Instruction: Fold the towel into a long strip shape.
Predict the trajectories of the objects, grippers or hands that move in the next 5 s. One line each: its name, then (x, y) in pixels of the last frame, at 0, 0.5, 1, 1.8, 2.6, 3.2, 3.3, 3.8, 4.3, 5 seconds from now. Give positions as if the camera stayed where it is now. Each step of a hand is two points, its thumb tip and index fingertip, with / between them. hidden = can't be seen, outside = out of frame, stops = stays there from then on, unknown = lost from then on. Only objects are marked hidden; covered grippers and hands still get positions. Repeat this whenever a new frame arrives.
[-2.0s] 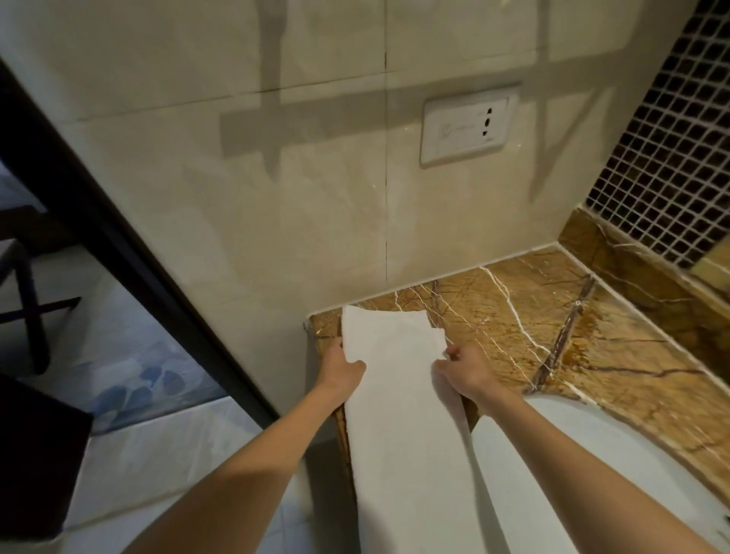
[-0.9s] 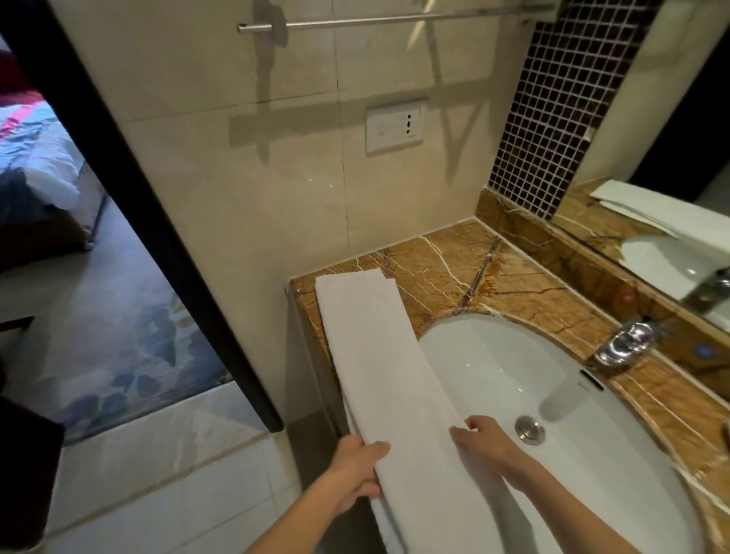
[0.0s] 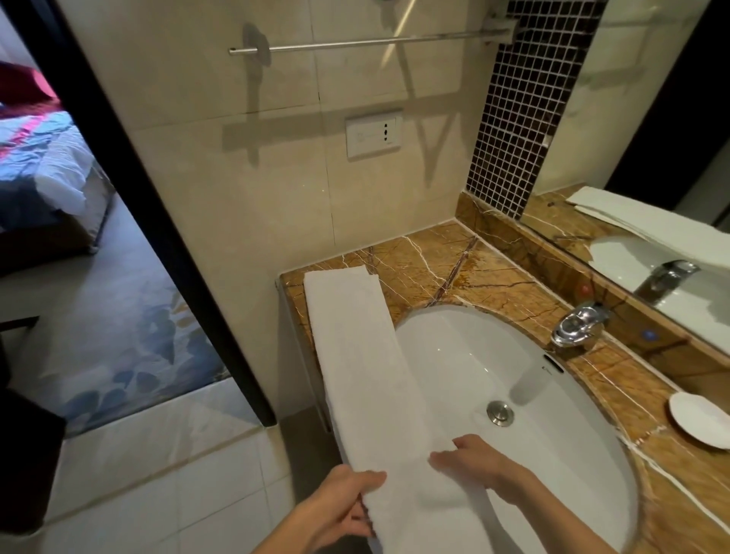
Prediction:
white hand towel: (382, 414) (383, 426) (383, 430) (381, 426) (357, 369) (352, 355) (353, 354) (358, 354) (357, 353) (357, 343)
left hand: (386, 482)/(390, 483) (373, 529)/(384, 514) (356, 528)/(360, 526) (354, 434)/(343, 424) (331, 343)/(320, 330) (324, 332)/(322, 326) (325, 332)/(325, 334) (327, 317)/(326, 319) (323, 323)/(331, 322) (321, 295)/(325, 297)
right hand: (435, 459)/(446, 464) (448, 508)/(443, 503) outside/(474, 551) (425, 454)/(433, 434) (371, 351)/(382, 337) (370, 322)/(379, 316) (372, 321)/(381, 319) (372, 306)/(378, 308) (377, 315)/(380, 317) (376, 294)/(378, 296)

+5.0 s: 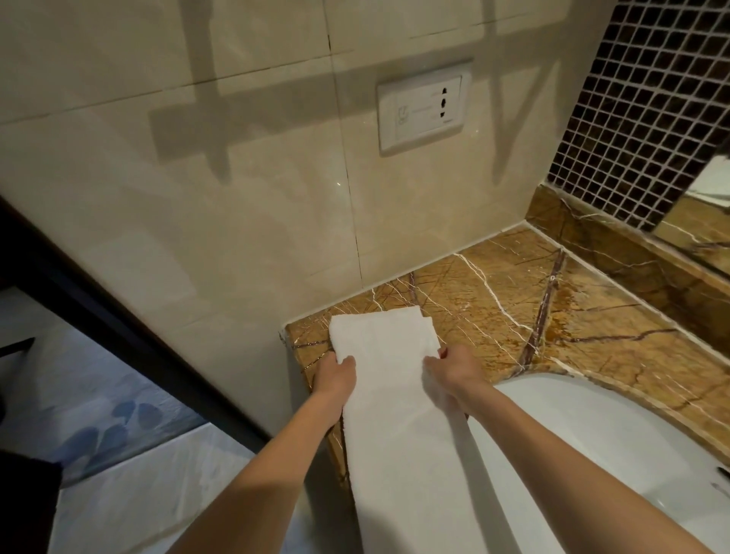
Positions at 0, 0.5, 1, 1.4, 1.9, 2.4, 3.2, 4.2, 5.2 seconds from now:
white hand towel: (407, 445) (401, 421) (401, 425) (433, 520) outside hidden hidden hidden hidden
left hand: (347, 361)/(353, 362) (345, 352)/(351, 352) (360, 361)/(344, 353) (360, 406)/(361, 417) (385, 505)/(387, 514) outside outside unknown
right hand: (430, 360)/(435, 367) (433, 346)/(440, 355) (432, 361)/(437, 368) (437, 402)/(447, 411) (489, 517)/(508, 526) outside outside outside unknown

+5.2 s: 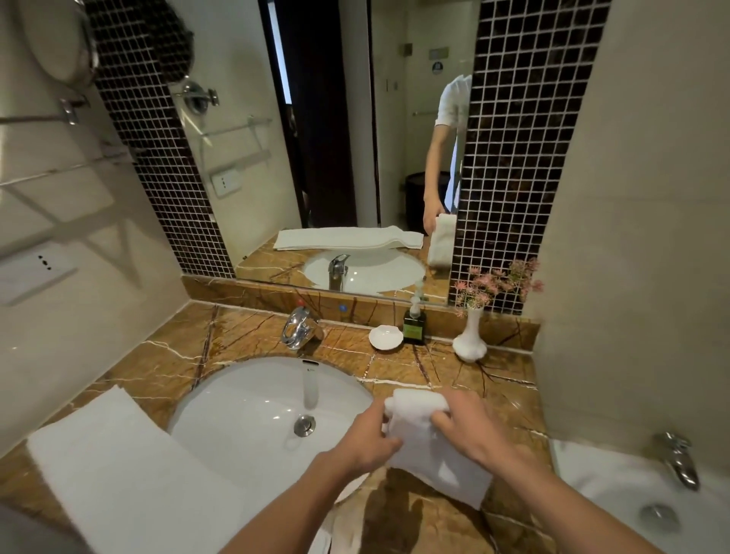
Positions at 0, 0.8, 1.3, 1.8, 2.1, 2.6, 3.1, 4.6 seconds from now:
white hand towel: (431, 445) (294, 385) (212, 406) (51, 448) outside outside outside outside
left hand: (401, 438)/(401, 402) (273, 374)/(273, 356) (192, 379)/(188, 374) (6, 365)/(27, 363) outside outside outside outside
right hand: (435, 410)/(436, 410) (307, 340)/(313, 349) (223, 355)/(228, 365) (48, 378)/(45, 361) outside outside outside outside

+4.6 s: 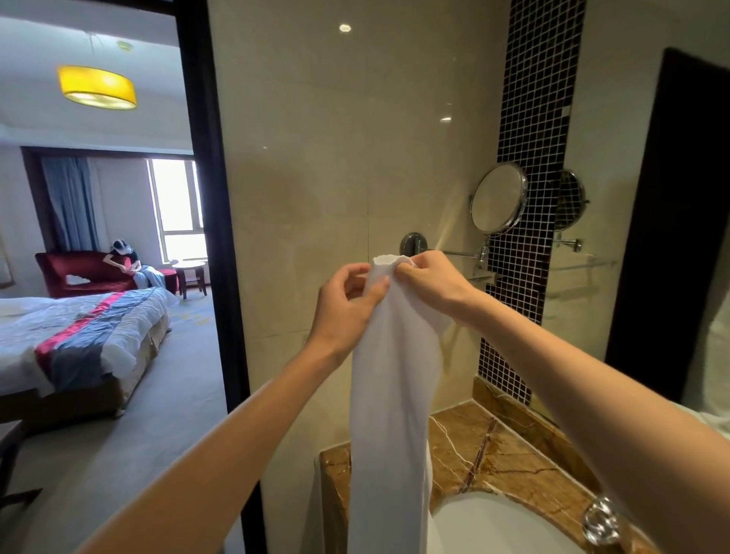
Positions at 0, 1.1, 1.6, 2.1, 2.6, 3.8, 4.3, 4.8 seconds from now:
white hand towel: (391, 411) (393, 404) (401, 406) (411, 405) (468, 398) (427, 468) (396, 449) (390, 458)
left hand: (386, 279)/(374, 269) (378, 258)/(362, 257) (372, 253)/(365, 256) (402, 286)/(392, 283) (439, 229)/(440, 229) (387, 381)/(390, 386) (358, 388)/(358, 395) (346, 411)/(351, 410)
right hand: (398, 266)/(408, 281) (434, 272)/(442, 261) (441, 271)/(426, 274) (451, 236)/(432, 244) (494, 168)/(471, 189) (439, 355)/(442, 371) (403, 359)/(407, 369) (388, 381)/(389, 388)

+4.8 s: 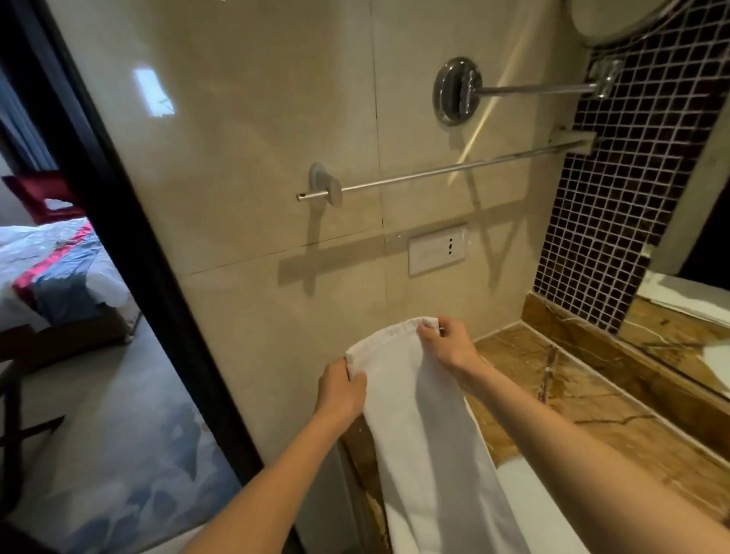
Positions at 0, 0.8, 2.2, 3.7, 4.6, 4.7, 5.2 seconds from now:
white hand towel: (431, 445) (425, 457) (443, 515) outside outside outside outside
left hand: (357, 376)/(365, 371) (384, 423)/(379, 412) (412, 486)/(411, 493) outside outside outside outside
right hand: (420, 325)/(423, 336) (415, 353)/(414, 359) (459, 457)/(457, 450) outside outside outside outside

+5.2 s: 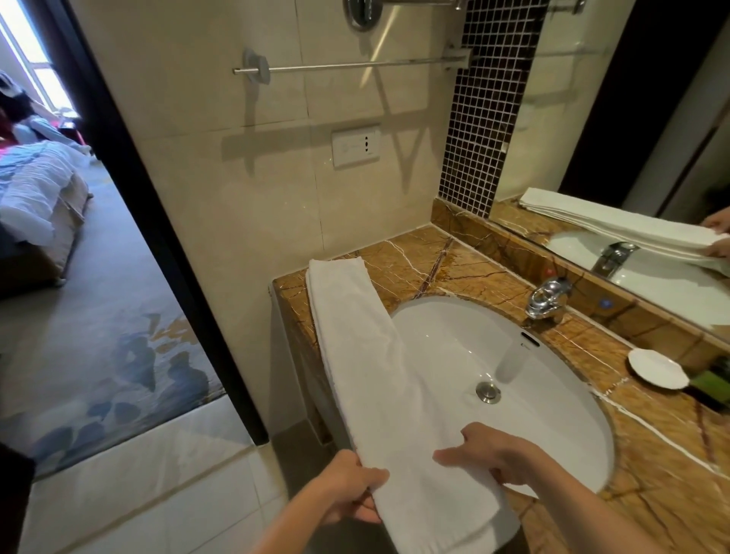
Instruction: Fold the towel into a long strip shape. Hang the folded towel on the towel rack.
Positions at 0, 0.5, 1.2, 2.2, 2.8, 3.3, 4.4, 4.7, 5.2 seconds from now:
white hand towel: (382, 406) (383, 409) (385, 403) (383, 394) (375, 374) (369, 357) (368, 286) (359, 219) (351, 110)
left hand: (387, 476)/(387, 481) (393, 499)/(390, 497) (367, 454)/(366, 466) (354, 418)/(356, 429) (344, 383)/(344, 391) (341, 357)/(333, 353) (318, 246)/(318, 246) (313, 165)/(309, 160) (277, 12)/outside
right hand: (434, 453)/(457, 456) (449, 474)/(475, 472) (445, 436)/(454, 437) (428, 410)/(437, 412) (410, 366)/(414, 354) (400, 347)/(406, 341) (387, 245)/(395, 250) (390, 159)/(385, 174) outside/(384, 15)

